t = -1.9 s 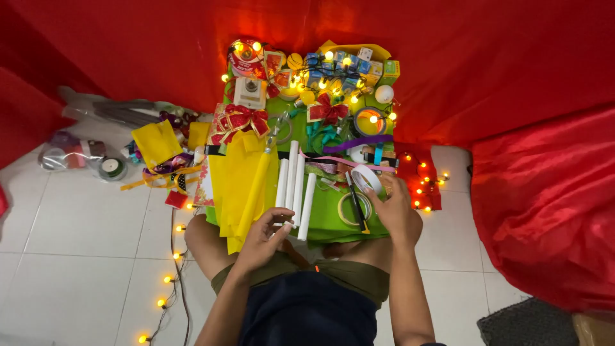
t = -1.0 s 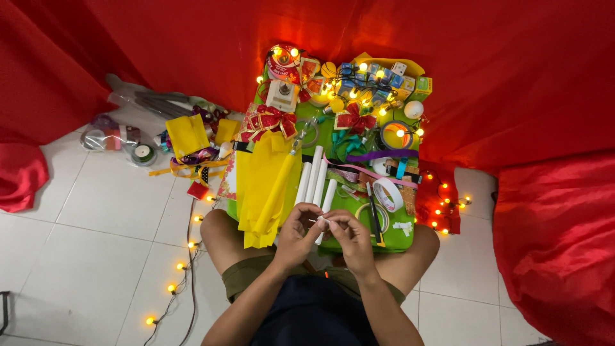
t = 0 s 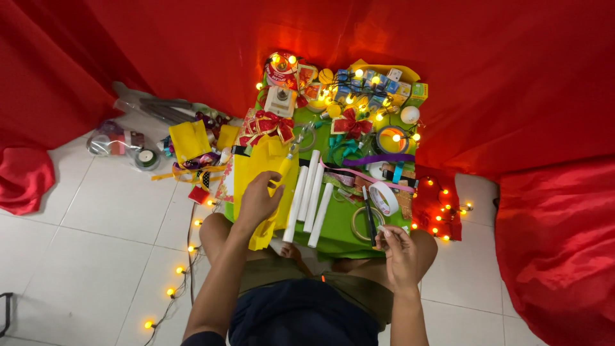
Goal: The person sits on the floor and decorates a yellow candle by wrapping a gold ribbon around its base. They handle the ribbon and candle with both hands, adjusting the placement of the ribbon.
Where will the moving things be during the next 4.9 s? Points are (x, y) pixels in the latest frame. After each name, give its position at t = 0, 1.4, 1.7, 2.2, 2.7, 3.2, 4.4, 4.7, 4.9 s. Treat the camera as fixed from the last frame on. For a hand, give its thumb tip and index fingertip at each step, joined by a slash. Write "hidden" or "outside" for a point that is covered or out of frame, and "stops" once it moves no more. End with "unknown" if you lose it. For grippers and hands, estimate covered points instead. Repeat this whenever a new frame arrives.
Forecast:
small piece of white tape: (383, 231) (391, 230) (393, 230) (375, 226) (393, 226) (383, 225) (404, 198) hidden hidden
left hand: (283, 186)/(281, 179) (349, 164)/(348, 159) (345, 155)/(346, 150) (290, 165)/(294, 158) (278, 197)/(282, 193) (329, 247)/(336, 240) (354, 238)/(359, 228) (369, 221)/(368, 204) (367, 222)/(364, 204)
right hand: (387, 232)/(383, 230) (393, 231)/(390, 229) (395, 232)/(391, 230) (378, 228)/(375, 224) (398, 227)/(399, 222) (381, 227)/(384, 219) (410, 201)/(415, 197) (406, 197)/(401, 194) (401, 198)/(398, 193)

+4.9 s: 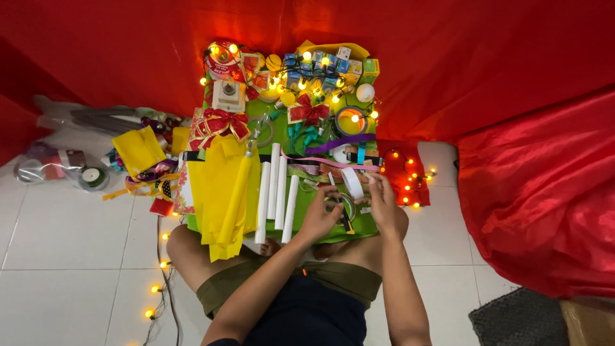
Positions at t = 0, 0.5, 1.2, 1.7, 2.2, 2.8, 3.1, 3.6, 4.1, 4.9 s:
white tape roll: (353, 184) (311, 210) (300, 226) (296, 223) (298, 222) (327, 224) (362, 184) stops
left hand: (340, 207)/(334, 190) (314, 224)/(303, 177) (311, 256)/(290, 191) (302, 248)/(288, 189) (301, 245)/(288, 187) (334, 257)/(313, 183) (297, 234)/(298, 220) (214, 213)/(212, 204) (257, 203)/(253, 192) (257, 210)/(255, 199)
right hand: (369, 178)/(366, 173) (342, 227)/(336, 212) (311, 223)/(314, 217) (305, 232)/(307, 222) (326, 225)/(330, 205) (325, 255)/(335, 198) (359, 202)/(372, 166) (356, 201)/(363, 168) (326, 200)/(324, 187) (288, 175)/(285, 165)

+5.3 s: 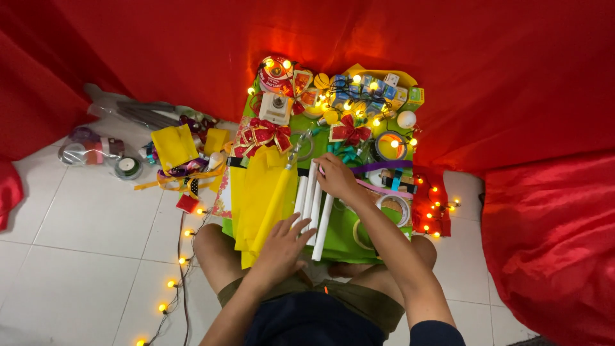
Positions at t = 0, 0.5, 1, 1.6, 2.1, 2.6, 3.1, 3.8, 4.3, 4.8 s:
white paper tube: (300, 202) (298, 204) (299, 203) (299, 202) (301, 203) (303, 203) (303, 207) (301, 212) (315, 207) (315, 207)
long white paper tube: (309, 196) (307, 199) (309, 200) (309, 200) (312, 198) (312, 197) (311, 210) (312, 217) (327, 208) (327, 208)
white paper tube: (315, 209) (315, 209) (315, 209) (315, 209) (320, 206) (319, 205) (320, 211) (321, 215) (333, 207) (333, 207)
short white paper tube: (323, 227) (323, 227) (323, 227) (323, 227) (328, 217) (330, 214) (330, 214) (326, 216) stops
left hand: (302, 264)/(314, 232) (285, 245)/(298, 230) (297, 258)/(302, 234) (296, 239)/(302, 229) (304, 236)/(307, 227) (300, 227)/(301, 219) (300, 244)/(302, 236) (298, 257)/(302, 250) (312, 249)/(317, 241) (327, 238)/(331, 231)
right hand: (319, 174)/(313, 163) (312, 164)/(311, 164) (314, 167)/(312, 163) (316, 174)/(313, 165) (311, 251)/(315, 231) (302, 251)/(303, 236) (307, 246)/(309, 236) (309, 253)/(310, 243) (382, 193)/(378, 185) (405, 202)/(408, 194)

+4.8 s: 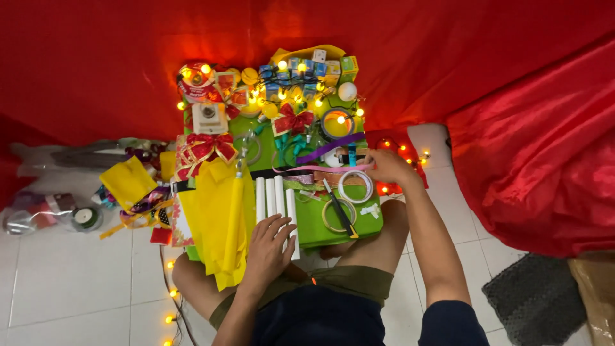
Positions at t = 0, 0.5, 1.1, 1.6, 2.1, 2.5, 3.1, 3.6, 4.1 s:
left hand: (293, 236)/(295, 228) (299, 228)/(300, 222) (297, 230)/(300, 226) (324, 211)/(328, 195) (339, 211)/(342, 199) (344, 201)/(343, 187) (346, 187)/(347, 182) stops
right hand: (365, 175)/(367, 166) (368, 187)/(370, 181) (371, 184)/(372, 171) (370, 193)/(370, 182) (366, 199)/(369, 189) (367, 198)/(367, 185) (369, 191)/(370, 178) (358, 163)/(362, 157) (356, 152)/(355, 150)

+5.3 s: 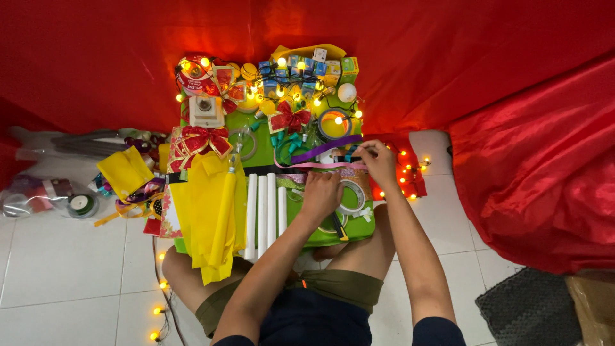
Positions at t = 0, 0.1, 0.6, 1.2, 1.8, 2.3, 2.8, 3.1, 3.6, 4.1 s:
shiny blue ribbon: (350, 154) (351, 153) (352, 151) (345, 153) (345, 154) (310, 155) stops
pink ribbon: (322, 165) (324, 165) (341, 161) (295, 165) (297, 164) (297, 165) (297, 165) (301, 164) (311, 165) (311, 165)
left hand: (343, 186)/(339, 182) (344, 180)/(339, 176) (328, 169)/(331, 162) (326, 170)/(329, 167) (328, 176)/(329, 171) (295, 231)/(301, 226) (277, 249)/(282, 244) (277, 257)/(281, 251) (278, 258)/(284, 250) (283, 260)/(288, 254)
right hand: (358, 150)/(360, 148) (361, 148)/(363, 147) (358, 149)/(361, 146) (345, 158)/(347, 150) (348, 158)/(347, 147) (322, 157)/(318, 151) (331, 156)/(332, 152) (344, 158)/(347, 156) (374, 180)/(374, 179) (370, 182)/(368, 181)

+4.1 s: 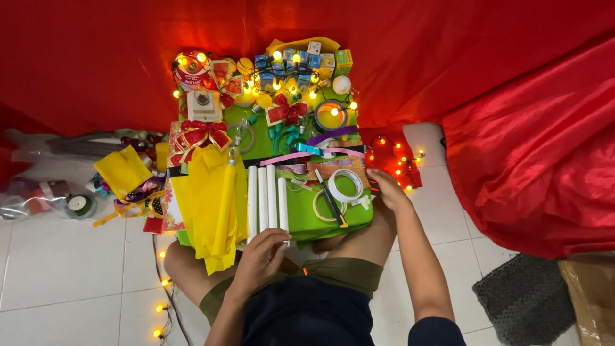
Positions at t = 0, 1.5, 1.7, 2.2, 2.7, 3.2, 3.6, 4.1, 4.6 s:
gold and red glitter ribbon: (340, 167) (350, 164) (353, 167) (347, 163) (329, 158) (293, 191) (272, 202) (276, 206) (277, 217)
left hand: (285, 245)/(290, 239) (314, 234)/(318, 228) (344, 215)/(346, 198) (350, 200)/(352, 196) (324, 163)/(331, 154) (271, 167)/(255, 161) (247, 183)/(233, 172) (270, 227)/(256, 209) (274, 224)/(275, 221)
right hand: (367, 170)/(364, 170) (375, 157)/(375, 147) (374, 157)/(371, 146) (378, 146)/(376, 137) (347, 164)/(349, 150) (320, 198)/(319, 187) (308, 212)/(303, 209) (295, 204)/(288, 183) (296, 210)/(289, 190)

